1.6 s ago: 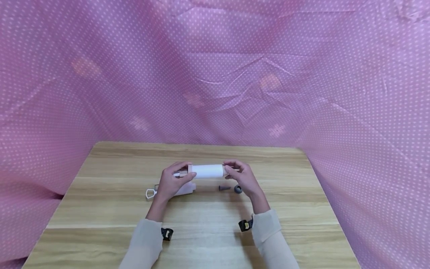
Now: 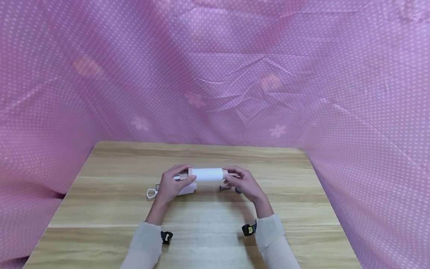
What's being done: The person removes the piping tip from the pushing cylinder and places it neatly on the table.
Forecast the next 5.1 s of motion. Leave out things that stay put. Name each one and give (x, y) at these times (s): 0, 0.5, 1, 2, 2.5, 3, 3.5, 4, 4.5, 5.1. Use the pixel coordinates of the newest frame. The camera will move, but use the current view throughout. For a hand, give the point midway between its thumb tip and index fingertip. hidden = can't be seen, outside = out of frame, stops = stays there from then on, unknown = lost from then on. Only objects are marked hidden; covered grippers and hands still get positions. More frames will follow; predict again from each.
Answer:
white piping cylinder with pink collar: (202, 175) (203, 177) (202, 175) (201, 177) (200, 176) (194, 172) (187, 168) (185, 167) stops
left hand: (190, 172) (192, 174) (190, 173) (189, 175) (188, 174) (181, 170) (176, 165) (174, 164) stops

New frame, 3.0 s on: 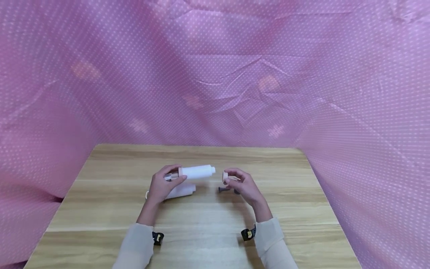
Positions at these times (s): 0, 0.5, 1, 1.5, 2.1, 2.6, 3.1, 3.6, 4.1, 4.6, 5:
white piping cylinder with pink collar: (192, 173) (185, 169) stops
pink screw ring: (225, 176) (227, 177) (228, 177) (228, 178) (229, 178) (229, 179) (229, 179) (229, 179) (227, 178) (221, 173) (212, 176)
slender pink piping tip: (232, 178) (235, 179) (235, 179) (236, 179) (236, 180) (236, 180) (236, 180) (236, 180) (234, 179) (229, 174) (220, 178)
left hand: (180, 171) (174, 166) (172, 165) (172, 164) (172, 162) (173, 161) (173, 162) (173, 162) (171, 155) (188, 161) (204, 168)
right hand: (222, 176) (224, 177) (225, 177) (225, 178) (226, 178) (226, 178) (226, 179) (226, 178) (224, 177) (218, 172) (210, 176)

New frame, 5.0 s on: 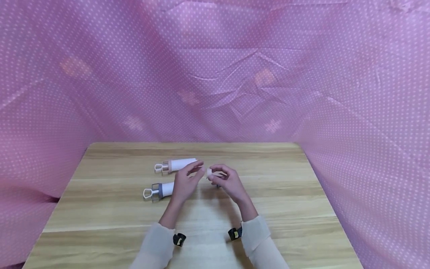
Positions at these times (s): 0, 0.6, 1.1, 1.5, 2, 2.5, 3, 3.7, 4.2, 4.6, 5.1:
left hand: (200, 164) (205, 170) (206, 171) (205, 170) (204, 170) (203, 170) (203, 172) stops
right hand: (207, 172) (207, 173) (207, 173) (210, 174) (213, 175) (215, 175) (216, 174) (216, 173) (215, 173) stops

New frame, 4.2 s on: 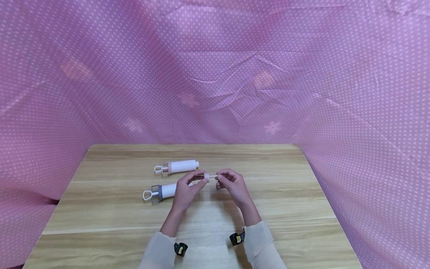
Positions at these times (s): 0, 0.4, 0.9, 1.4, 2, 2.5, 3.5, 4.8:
pink screw ring: (207, 177) (207, 178) (209, 179) (209, 179) (209, 180) (209, 179) (208, 179) (213, 183)
slender pink piping tip: (213, 176) (213, 177) (212, 178) hidden hidden hidden hidden (204, 181)
right hand: (215, 175) (214, 175) (212, 177) (211, 177) (210, 177) (209, 177) (206, 178) (212, 181)

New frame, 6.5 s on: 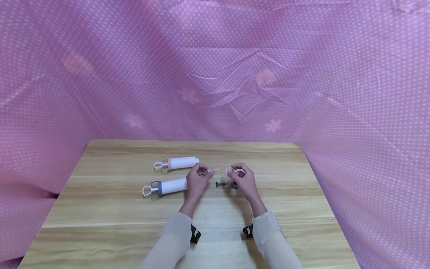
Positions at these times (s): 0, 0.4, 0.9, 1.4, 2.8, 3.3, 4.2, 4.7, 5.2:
pink screw ring: (230, 172) (230, 171) (228, 170) (227, 168) (229, 163) (229, 162) (228, 164) stops
slender pink piping tip: (213, 170) (217, 170) (217, 170) (217, 168) stops
left hand: (208, 169) (211, 169) (211, 169) (211, 167) (212, 163) stops
right hand: (227, 169) (227, 168) (224, 167) (223, 166) (225, 161) stops

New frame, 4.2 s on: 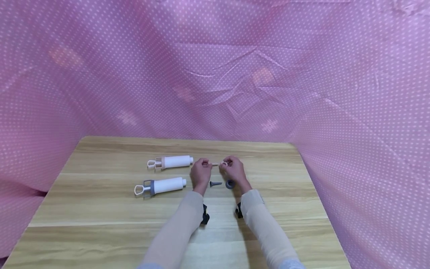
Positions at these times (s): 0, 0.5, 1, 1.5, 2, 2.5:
left hand: (208, 162) (207, 163) (207, 163) (205, 158) (192, 163) (180, 167)

